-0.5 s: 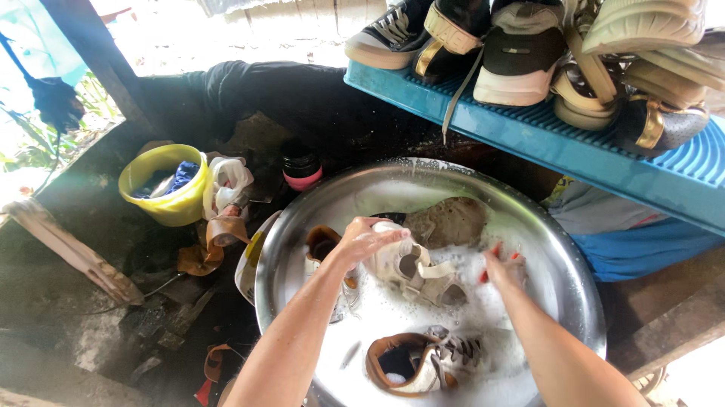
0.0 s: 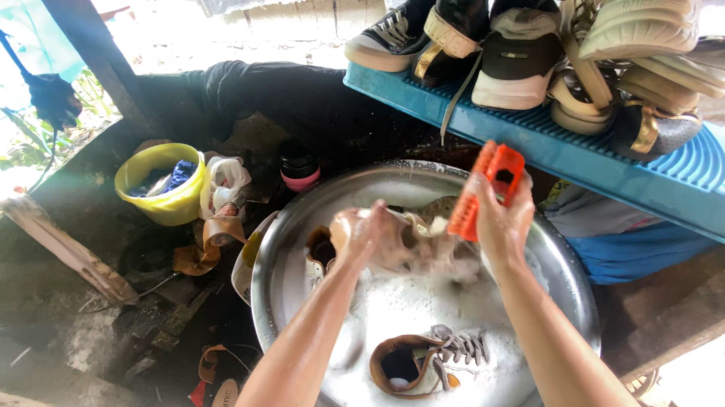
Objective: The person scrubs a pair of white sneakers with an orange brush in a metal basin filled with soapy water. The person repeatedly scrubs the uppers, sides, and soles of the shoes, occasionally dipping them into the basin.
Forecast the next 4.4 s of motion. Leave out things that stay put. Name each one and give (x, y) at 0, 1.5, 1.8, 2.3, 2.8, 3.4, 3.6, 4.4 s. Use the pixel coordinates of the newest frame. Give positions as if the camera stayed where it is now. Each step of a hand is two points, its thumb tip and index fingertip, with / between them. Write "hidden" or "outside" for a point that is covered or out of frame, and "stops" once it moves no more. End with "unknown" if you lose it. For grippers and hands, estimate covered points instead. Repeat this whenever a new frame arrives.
white strap sneaker: (415, 246) (406, 225) (405, 234) (393, 226) (395, 226) (399, 227) (399, 223) (420, 188)
orange scrub brush: (485, 189) (440, 255) (439, 261) (424, 253) (428, 257) (433, 261) (430, 257) (427, 237)
left hand: (379, 202)/(362, 217) (397, 201)/(393, 207) (413, 225)/(400, 223) (382, 212)/(382, 223) (380, 212)/(375, 221) (383, 235)/(378, 229) (384, 217)/(372, 227) (416, 212)/(412, 208)
right hand: (475, 176)/(497, 159) (431, 248)/(452, 218) (431, 252)/(451, 223) (416, 248)/(439, 215) (419, 247)/(438, 218) (426, 245)/(435, 227) (425, 242)/(434, 225) (414, 219)/(422, 225)

